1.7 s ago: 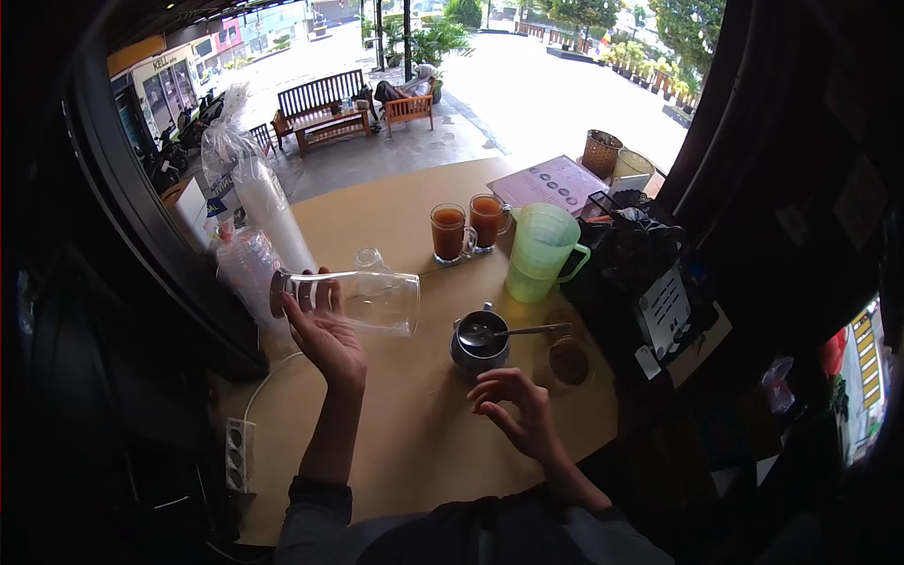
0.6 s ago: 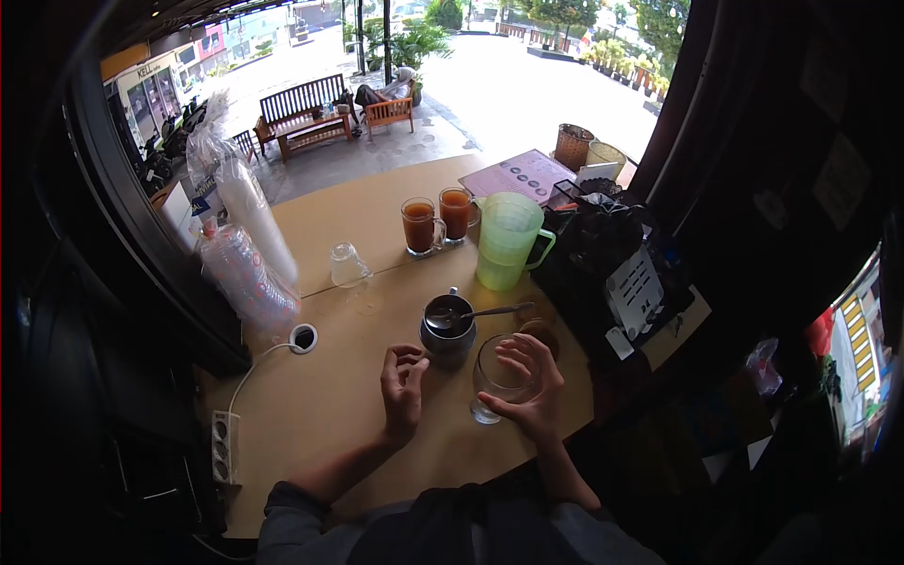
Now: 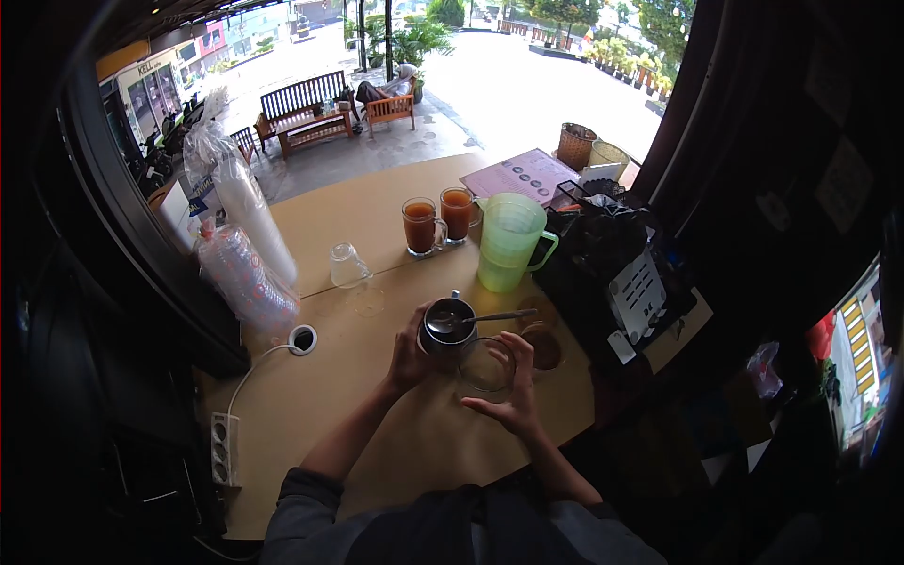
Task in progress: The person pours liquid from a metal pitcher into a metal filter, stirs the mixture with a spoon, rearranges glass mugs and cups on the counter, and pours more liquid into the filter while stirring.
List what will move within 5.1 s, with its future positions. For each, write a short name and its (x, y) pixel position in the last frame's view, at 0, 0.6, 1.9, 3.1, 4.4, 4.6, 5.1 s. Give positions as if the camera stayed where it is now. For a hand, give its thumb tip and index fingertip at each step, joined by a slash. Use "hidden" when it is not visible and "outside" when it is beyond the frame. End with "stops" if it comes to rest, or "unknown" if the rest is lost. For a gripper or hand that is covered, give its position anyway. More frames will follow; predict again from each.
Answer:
tall clear glass: (484, 370) (495, 394) stops
round metal filter with handle: (448, 325) (447, 318) (498, 357) (508, 349) stops
metal spoon: (484, 318) (486, 306) (568, 368) (577, 352) (551, 343) (552, 342) (574, 346)
left hand: (464, 347)/(443, 300) (460, 343)/(441, 292) (511, 390)/(498, 329) (519, 382)/(498, 321) (498, 379)/(489, 318) unknown
right hand: (462, 391)/(502, 333) (519, 303)/(517, 292) (603, 379)/(584, 369) (590, 347)/(586, 349) (556, 337)/(556, 339) (562, 337)/(559, 341) (596, 342)/(583, 346)

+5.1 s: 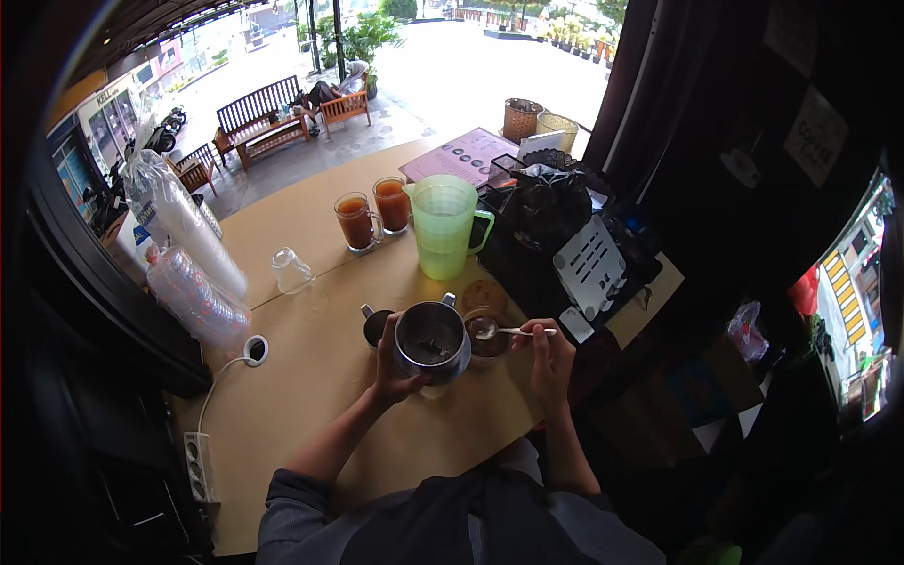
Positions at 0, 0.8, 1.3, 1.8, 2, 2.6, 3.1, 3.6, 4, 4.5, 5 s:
metal spoon: (514, 331) (517, 335) (499, 337) (513, 335) (515, 333) (526, 334) (541, 330) (522, 316) (479, 333) (457, 336) (465, 335)
small metal pitcher: (376, 328) (376, 328) (376, 328) (376, 328) (376, 328) (381, 336) (373, 332) (336, 304) (339, 310) (352, 309) (365, 300)
left hand: (433, 375)/(412, 310) (436, 376)/(413, 310) (434, 374)/(411, 309) (442, 381)/(414, 305) (395, 368)/(381, 296) (365, 298)/(372, 310) (354, 285)/(346, 308) (311, 257)/(313, 246) (314, 243)/(301, 266) (327, 245)/(313, 267) (341, 249)/(319, 277)
right hand: (537, 324)/(523, 329) (543, 328)/(528, 335) (515, 331)/(505, 337) (538, 331)/(524, 336) (536, 329)/(527, 334) (551, 327)/(537, 333) (586, 323)/(568, 329) (584, 308)/(556, 313) (512, 342)/(502, 335) (481, 357)/(472, 344) (485, 356)/(478, 340)

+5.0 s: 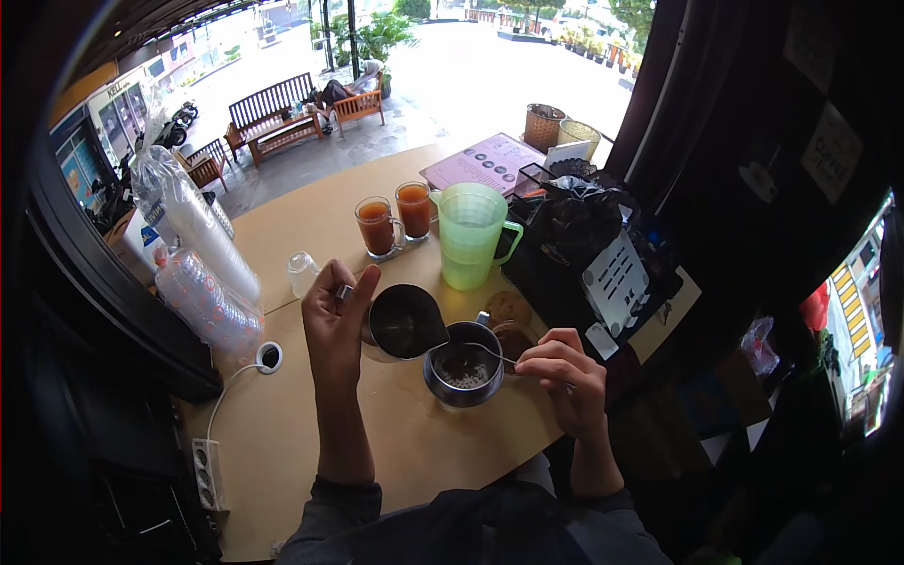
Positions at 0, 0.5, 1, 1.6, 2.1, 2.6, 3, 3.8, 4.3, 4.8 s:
metal spoon: (504, 359) (508, 359) (507, 362) (501, 355) (501, 353) (500, 352) (494, 366) (494, 360) (486, 362) (487, 379)
small metal pitcher: (401, 322) (409, 322) (412, 324) (415, 318) (422, 315) (424, 315) (395, 347) stops
left hand: (375, 266)/(350, 295) (388, 274)/(361, 300) (393, 287)/(368, 305) (406, 274)/(372, 285) (430, 268)/(388, 279) (435, 269)/(395, 278) (400, 290)/(383, 314) (397, 344)/(469, 306) (421, 348)/(479, 337) (424, 348)/(481, 336)
right hand: (524, 380)/(519, 365) (531, 380)/(525, 369) (528, 380)/(524, 370) (521, 373)/(516, 359) (520, 372)/(516, 359) (518, 372)/(514, 359) (510, 391)/(507, 375) (496, 402)/(497, 377) (490, 395)/(493, 373) (498, 420)/(496, 396)

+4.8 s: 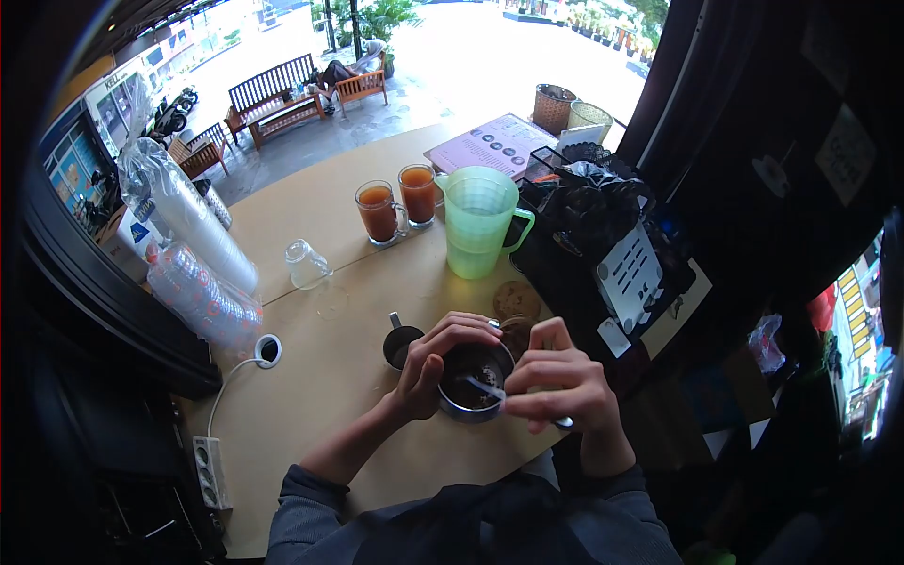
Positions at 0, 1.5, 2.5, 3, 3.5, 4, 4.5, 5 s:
metal spoon: (499, 393) (518, 386) (515, 424) (523, 408) (507, 398) (503, 386) (517, 380) (520, 375)
left hand: (430, 358)/(491, 339) (446, 347)/(493, 343) (454, 363)/(487, 340) (454, 362)/(489, 342) (449, 363)/(485, 333) (447, 362)/(487, 334) (438, 358)/(486, 335) (400, 314)/(397, 332)
right hand: (510, 437)/(508, 411) (518, 436)/(510, 392) (525, 484)/(525, 441) (551, 464)/(537, 420) (496, 449)/(508, 413) (516, 442)/(503, 398) (551, 425)/(520, 393) (556, 414)/(527, 377)

